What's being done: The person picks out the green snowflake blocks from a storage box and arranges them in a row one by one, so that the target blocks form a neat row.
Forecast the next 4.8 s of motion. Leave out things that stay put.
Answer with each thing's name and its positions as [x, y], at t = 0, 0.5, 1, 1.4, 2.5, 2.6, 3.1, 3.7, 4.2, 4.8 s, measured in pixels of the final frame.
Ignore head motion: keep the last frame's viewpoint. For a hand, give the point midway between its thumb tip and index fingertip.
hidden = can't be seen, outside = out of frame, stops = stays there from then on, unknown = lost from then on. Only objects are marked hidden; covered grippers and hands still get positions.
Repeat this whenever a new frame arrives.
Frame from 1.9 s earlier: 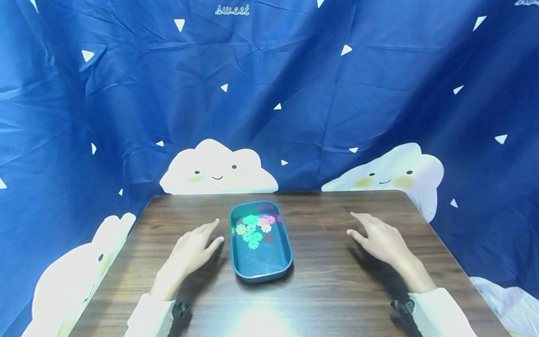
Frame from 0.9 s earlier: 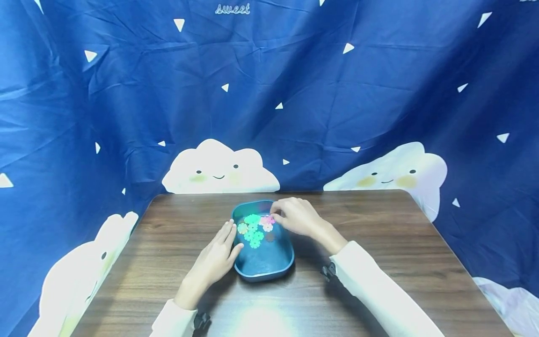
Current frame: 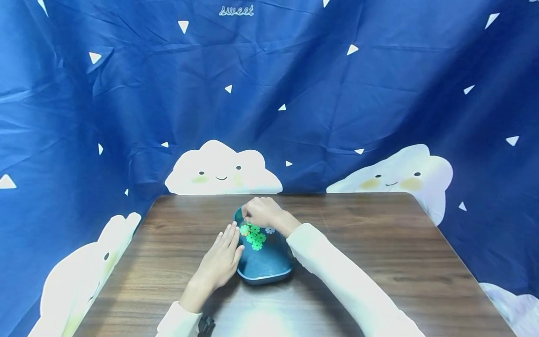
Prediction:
green snowflake block: [244, 229] [243, 231] [243, 229] [244, 227] [249, 221] [251, 219] [263, 213] [282, 210] [296, 209] [305, 212]
right hand: [252, 218] [247, 226] [247, 226] [249, 226] [254, 222] [256, 221] [268, 216] [287, 210] [302, 210] [312, 212]

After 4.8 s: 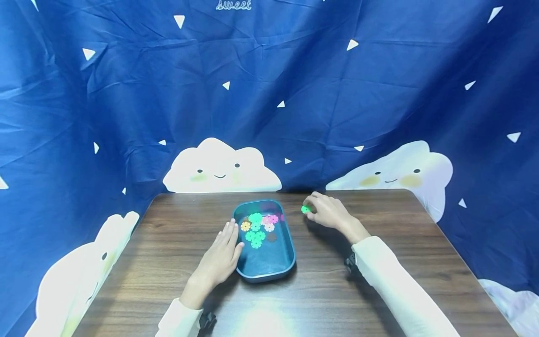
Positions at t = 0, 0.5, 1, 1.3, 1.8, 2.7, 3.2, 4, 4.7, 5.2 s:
right hand: [311, 210] [312, 214] [313, 217] [312, 217] [304, 210] [265, 208] [262, 210] [260, 218] stops

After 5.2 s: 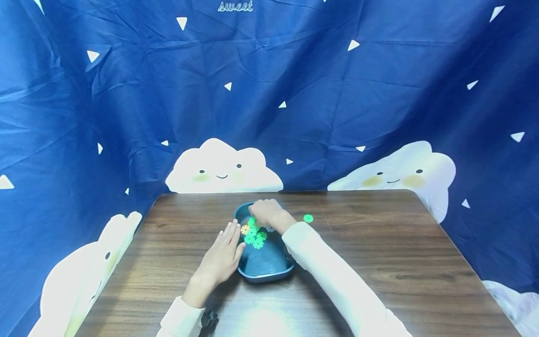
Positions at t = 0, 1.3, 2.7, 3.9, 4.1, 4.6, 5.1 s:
green snowflake block: [253, 221] [280, 205] [321, 211] [320, 219] stops
right hand: [261, 220] [285, 207] [327, 212] [326, 218] [326, 218] [316, 212] [289, 215]

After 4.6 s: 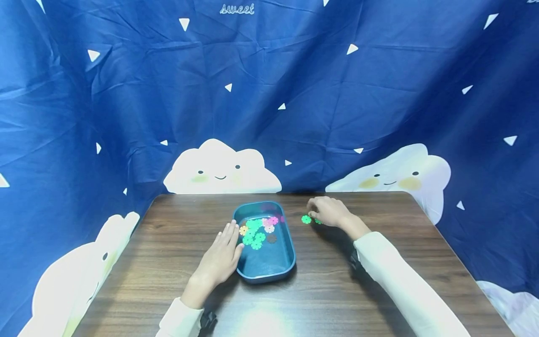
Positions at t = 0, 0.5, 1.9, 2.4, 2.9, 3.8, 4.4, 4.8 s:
green snowflake block: [252, 224] [252, 224] [249, 225] [248, 225] [248, 225] [252, 218] [269, 207] [284, 201]
right hand: [315, 212] [287, 215] [253, 222] [254, 223] [255, 224] [259, 218] [274, 208] [288, 202]

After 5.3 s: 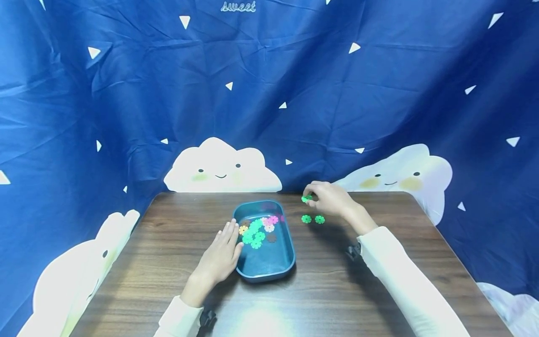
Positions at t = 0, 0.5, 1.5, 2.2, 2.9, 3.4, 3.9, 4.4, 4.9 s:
green snowflake block: [307, 198] [327, 203] [335, 218] stops
right hand: [311, 200] [333, 204] [341, 218] [339, 220] [336, 216] [314, 210] [281, 211] [258, 215] [257, 217]

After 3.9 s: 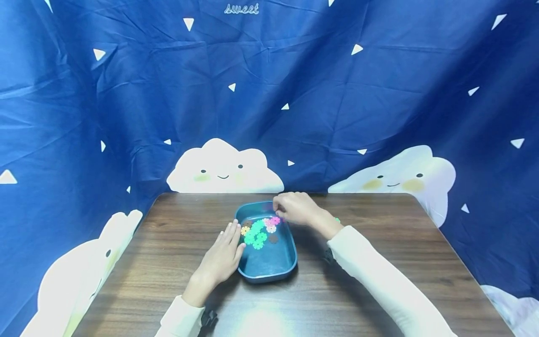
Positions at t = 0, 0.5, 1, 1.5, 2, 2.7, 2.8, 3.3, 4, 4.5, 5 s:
green snowflake block: [259, 225] [259, 225] [259, 225] [256, 226] [255, 226] [255, 225] [255, 224] [261, 217] [286, 210] [307, 211] [331, 212]
right hand: [283, 211] [260, 216] [259, 217] [261, 225] [261, 225] [261, 224] [261, 223] [267, 218] [289, 212] [314, 212] [336, 214]

